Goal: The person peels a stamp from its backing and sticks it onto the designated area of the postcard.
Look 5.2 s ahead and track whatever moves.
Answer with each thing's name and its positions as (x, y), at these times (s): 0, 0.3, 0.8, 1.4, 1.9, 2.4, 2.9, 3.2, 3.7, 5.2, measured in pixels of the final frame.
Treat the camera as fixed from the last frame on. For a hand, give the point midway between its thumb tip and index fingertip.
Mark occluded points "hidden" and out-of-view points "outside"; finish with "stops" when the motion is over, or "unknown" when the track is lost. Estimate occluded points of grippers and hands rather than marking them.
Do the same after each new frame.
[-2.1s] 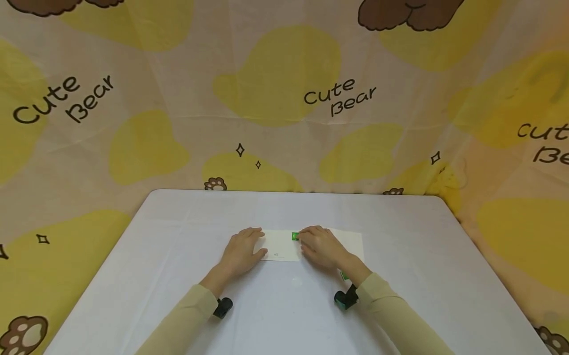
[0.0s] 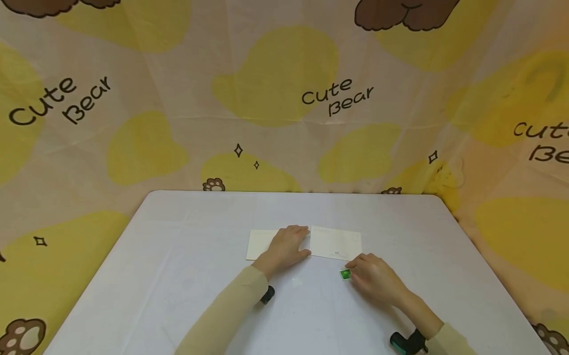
green postage stamp: (346, 274) (345, 274) (346, 274) (347, 274) (347, 273) (344, 270) (348, 265) (348, 262) (341, 255) (313, 243)
left hand: (306, 242) (309, 241) (311, 242) (313, 243) (313, 243) (313, 244) (313, 242) (316, 242) (320, 248) (305, 247)
right hand: (347, 273) (345, 275) (344, 276) (341, 277) (341, 276) (345, 272) (348, 268) (348, 264) (341, 255) (314, 244)

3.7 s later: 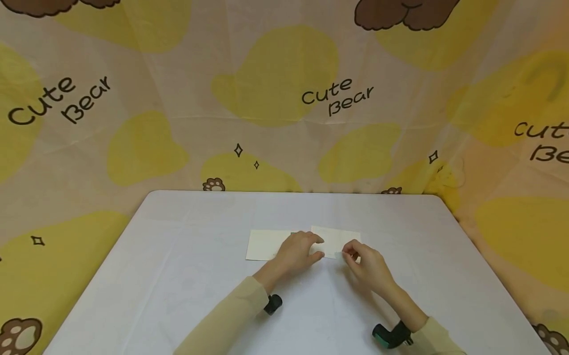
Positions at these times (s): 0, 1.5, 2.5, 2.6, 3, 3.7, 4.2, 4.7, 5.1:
green postage stamp: (340, 255) (313, 243) (302, 244) (302, 244) (301, 244) (302, 246) (300, 247) (298, 248) (295, 248)
left hand: (320, 248) (305, 247) (296, 245) (295, 246) (296, 247) (295, 249) (291, 249) (289, 250) (286, 251)
right hand: (341, 256) (314, 244) (303, 244) (302, 245) (300, 246) (303, 248) (306, 246) (310, 247) (316, 251)

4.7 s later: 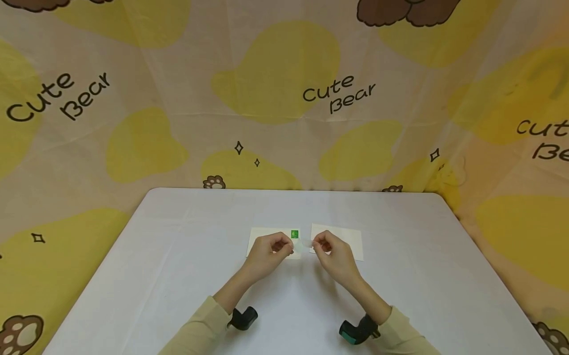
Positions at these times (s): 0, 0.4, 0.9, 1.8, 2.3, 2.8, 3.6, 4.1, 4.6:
small white stamp backing paper: (309, 249) (314, 250) (320, 262) (320, 275) stops
right hand: (311, 245) (317, 249) (321, 261) (325, 273) (320, 256) (309, 244) stops

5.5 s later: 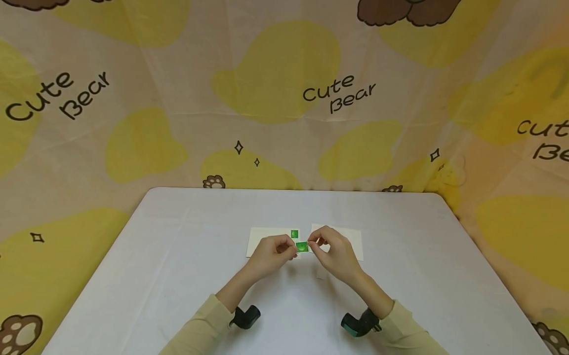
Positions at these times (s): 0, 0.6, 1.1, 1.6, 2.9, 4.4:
green postage stamp: (301, 247) (304, 254) (304, 253) (306, 256) (320, 248) (347, 233)
left hand: (292, 252) (295, 257) (294, 253) (296, 254) (302, 244) unknown
right hand: (307, 244) (301, 247) (303, 250) (304, 251) (323, 246) (350, 231)

